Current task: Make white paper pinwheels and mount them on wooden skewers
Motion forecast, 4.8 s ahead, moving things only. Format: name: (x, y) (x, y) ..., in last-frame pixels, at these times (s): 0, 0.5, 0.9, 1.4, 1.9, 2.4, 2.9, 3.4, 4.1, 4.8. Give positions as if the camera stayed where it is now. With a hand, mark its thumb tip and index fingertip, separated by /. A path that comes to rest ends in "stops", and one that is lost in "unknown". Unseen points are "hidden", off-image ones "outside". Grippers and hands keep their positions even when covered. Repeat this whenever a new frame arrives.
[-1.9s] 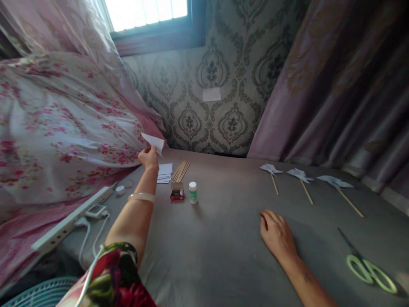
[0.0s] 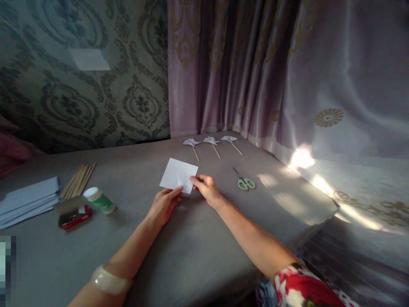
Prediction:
white paper square: (179, 175) (168, 173) (161, 174) (152, 172) (139, 169) (148, 169) stops
green-handled scissors: (243, 180) (243, 180) (245, 182) (217, 161) (184, 191) (182, 202) stops
left hand: (182, 186)/(179, 188) (174, 184)/(169, 187) (170, 185)/(164, 188) (164, 182)/(160, 186) (153, 180)/(149, 186) (159, 184)/(158, 185) stops
right hand: (188, 177)/(191, 182) (241, 176)/(240, 177) (243, 188)/(252, 190) (211, 168)/(211, 174) (170, 199)/(173, 207) (163, 213)/(179, 215) stops

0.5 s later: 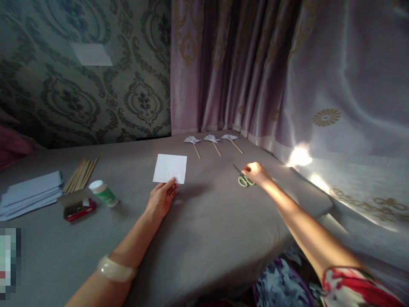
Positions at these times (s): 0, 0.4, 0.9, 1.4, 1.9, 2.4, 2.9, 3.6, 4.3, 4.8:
white paper square: (171, 168) (164, 169) (156, 167) (144, 163) (152, 164) stops
green-handled scissors: (242, 177) (245, 179) (219, 158) (186, 187) (184, 197) stops
left hand: (177, 179)/(172, 182) (173, 180)/(168, 183) (168, 177)/(164, 180) (158, 174)/(154, 180) (164, 178)/(163, 179) stops
right hand: (241, 173)/(240, 174) (243, 185)/(252, 187) (213, 164)/(213, 170) (175, 192)/(176, 200) (168, 205)/(182, 208) stops

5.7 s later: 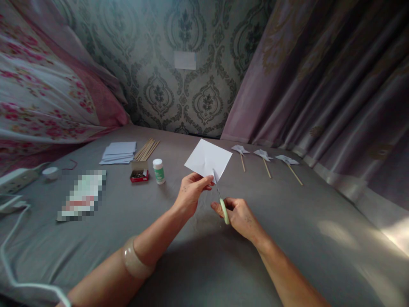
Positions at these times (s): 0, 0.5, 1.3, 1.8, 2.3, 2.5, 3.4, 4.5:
white paper square: (208, 159) (208, 159) (211, 158) (228, 179) (229, 183) (231, 178) (223, 169) (213, 158)
green-handled scissors: (221, 200) (221, 200) (239, 186) (258, 178) (255, 181) (257, 181) (252, 181) (224, 201)
left hand: (215, 177)/(212, 179) (215, 177)/(213, 179) (208, 174)/(205, 178) (220, 186)/(219, 186) (220, 183)/(218, 186) (221, 182)/(218, 184) (223, 184)/(217, 189) (216, 175)/(210, 180)
right hand: (211, 206)/(223, 215) (210, 206)/(223, 215) (227, 189)/(228, 196) (244, 180)/(249, 188) (241, 184)/(248, 192) (243, 180)/(250, 191) (239, 180)/(241, 191) (218, 205)/(224, 213)

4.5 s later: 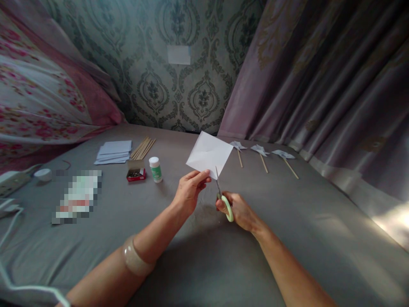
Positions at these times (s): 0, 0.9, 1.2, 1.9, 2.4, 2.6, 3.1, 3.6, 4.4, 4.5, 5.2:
white paper square: (210, 154) (208, 155) (208, 154) (207, 153) (206, 154) (207, 155) (209, 154) (208, 155) (209, 155) (206, 152) (222, 174)
green-handled scissors: (222, 197) (221, 196) (221, 195) (221, 195) (221, 195) (221, 195) (222, 194) (222, 194) (222, 194) (221, 197) (258, 174)
left hand: (213, 171)/(207, 177) (212, 171)/(207, 176) (212, 171)/(207, 176) (212, 170)/(206, 175) (212, 169)/(206, 175) (212, 170)/(207, 176) (214, 172)/(209, 178) (214, 172)/(210, 177) (213, 171)/(208, 176) (210, 170)/(206, 175) (213, 183)/(215, 182)
right hand: (215, 201)/(222, 209) (212, 202)/(223, 209) (212, 203)/(223, 210) (211, 202)/(223, 209) (210, 202)/(223, 209) (210, 201)/(223, 208) (211, 201)/(223, 207) (210, 200)/(223, 207) (210, 202)/(223, 208) (210, 203)/(222, 209) (245, 173)/(244, 180)

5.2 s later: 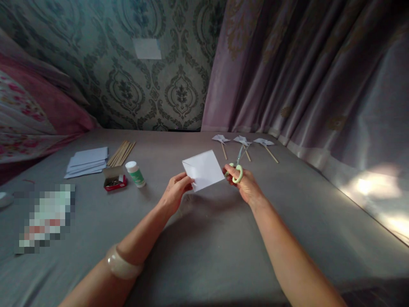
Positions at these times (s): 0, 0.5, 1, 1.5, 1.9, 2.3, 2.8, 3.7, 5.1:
white paper square: (204, 170) (206, 179) (205, 168) (203, 167) (189, 156) (182, 154) (184, 157) (182, 137) (189, 141)
green-handled scissors: (238, 165) (232, 169) (232, 169) (231, 171) (218, 179) (203, 195) (201, 196) (202, 168) (204, 173)
left hand: (196, 180)/(198, 179) (193, 180)/(193, 185) (197, 174)/(196, 177) (205, 182)/(202, 185) (194, 171)/(189, 179) (189, 169)/(184, 174) (191, 170)/(187, 175) (192, 148)/(187, 154) (197, 151)/(192, 156)
right hand: (225, 166)/(226, 173) (222, 176)/(227, 180) (220, 172)/(223, 177) (218, 172)/(223, 179) (208, 178)/(212, 190) (194, 197)/(201, 209) (192, 199)/(202, 210) (195, 168)/(200, 182) (194, 175)/(204, 185)

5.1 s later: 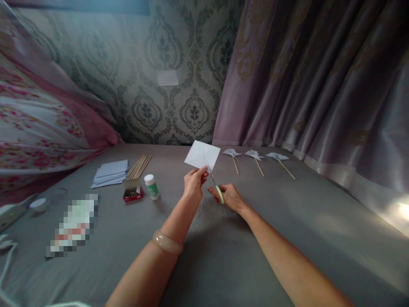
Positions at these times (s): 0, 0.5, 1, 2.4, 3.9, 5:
white paper square: (203, 156) (203, 153) (204, 154) (207, 155) (214, 171) (219, 164)
green-handled scissors: (217, 188) (217, 186) (217, 186) (218, 185) (232, 178) (237, 176)
left hand: (210, 166)/(205, 170) (210, 164)/(205, 169) (212, 165)/(207, 170) (215, 166)/(209, 172) (206, 172)/(205, 171) (219, 177)/(214, 180)
right hand: (207, 189)/(216, 200) (208, 188)/(217, 199) (208, 188)/(216, 198) (209, 186)/(218, 197) (222, 180)/(224, 186) (226, 175)/(227, 180)

